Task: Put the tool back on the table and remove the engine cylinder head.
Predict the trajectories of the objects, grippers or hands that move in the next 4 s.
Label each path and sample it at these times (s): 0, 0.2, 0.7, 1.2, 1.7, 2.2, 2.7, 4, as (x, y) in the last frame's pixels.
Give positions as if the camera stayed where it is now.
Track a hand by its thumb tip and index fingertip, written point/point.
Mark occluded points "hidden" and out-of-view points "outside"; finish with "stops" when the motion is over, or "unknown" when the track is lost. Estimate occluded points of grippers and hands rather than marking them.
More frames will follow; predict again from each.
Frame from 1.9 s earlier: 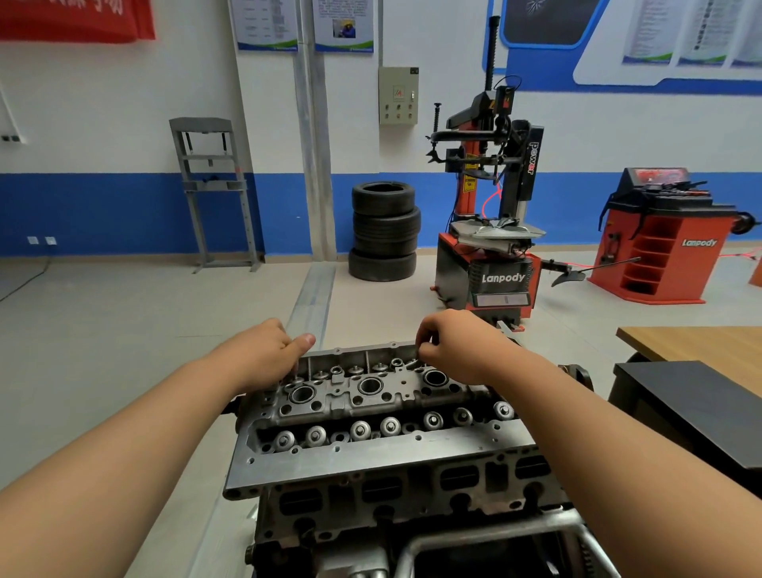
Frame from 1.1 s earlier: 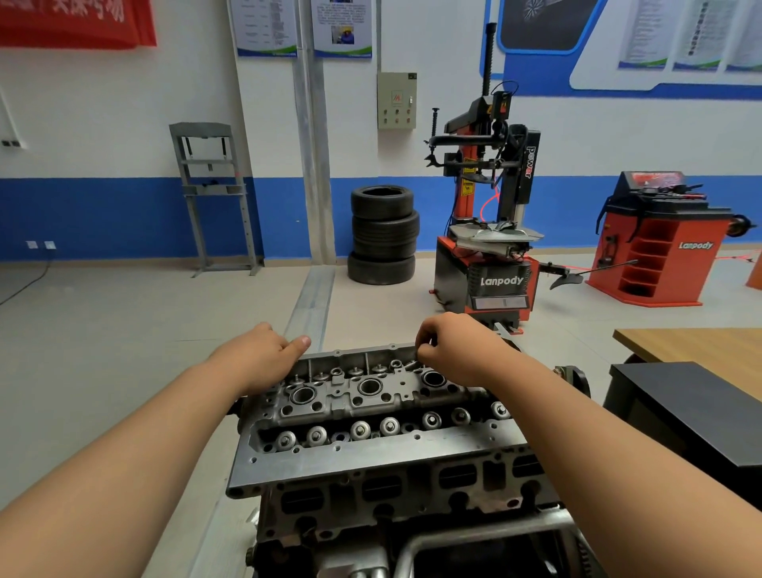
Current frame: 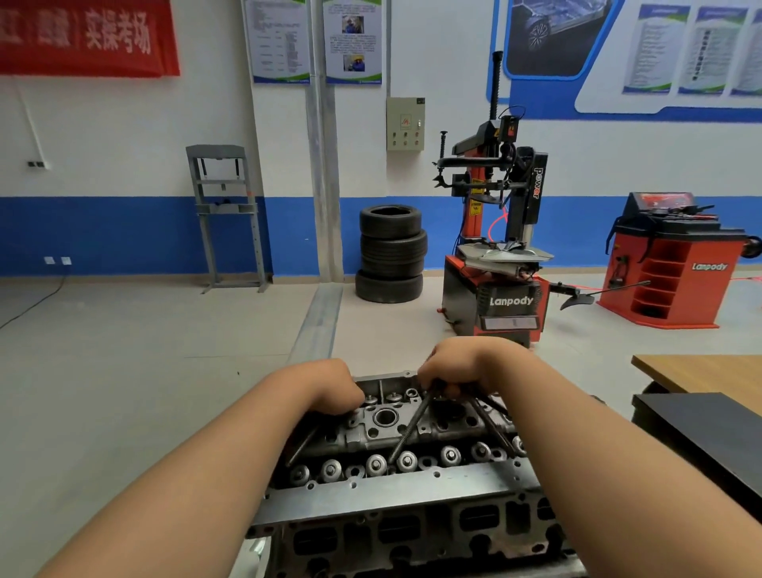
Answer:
bunch of long head bolts: (423, 417) (418, 421) (456, 354) outside hidden hidden hidden hidden
left hand: (351, 394)/(340, 402) (367, 378)/(342, 386) (436, 267)/(434, 292) outside unknown
right hand: (425, 386)/(434, 395) (420, 391)/(427, 396) (451, 323)/(445, 321) outside unknown

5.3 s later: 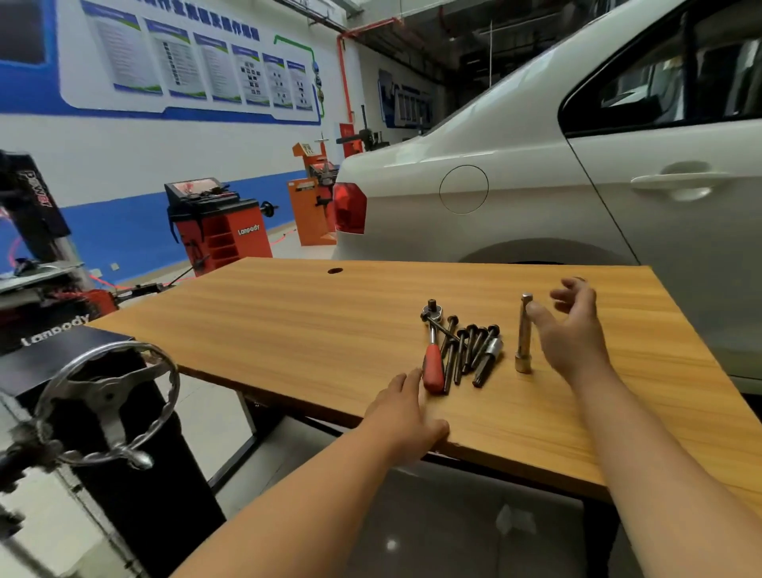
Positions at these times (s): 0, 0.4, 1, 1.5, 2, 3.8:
left hand: (448, 421)/(418, 361) (405, 447)/(393, 390) unknown
right hand: (529, 299)/(558, 276) (452, 292)/(469, 264) outside outside outside outside

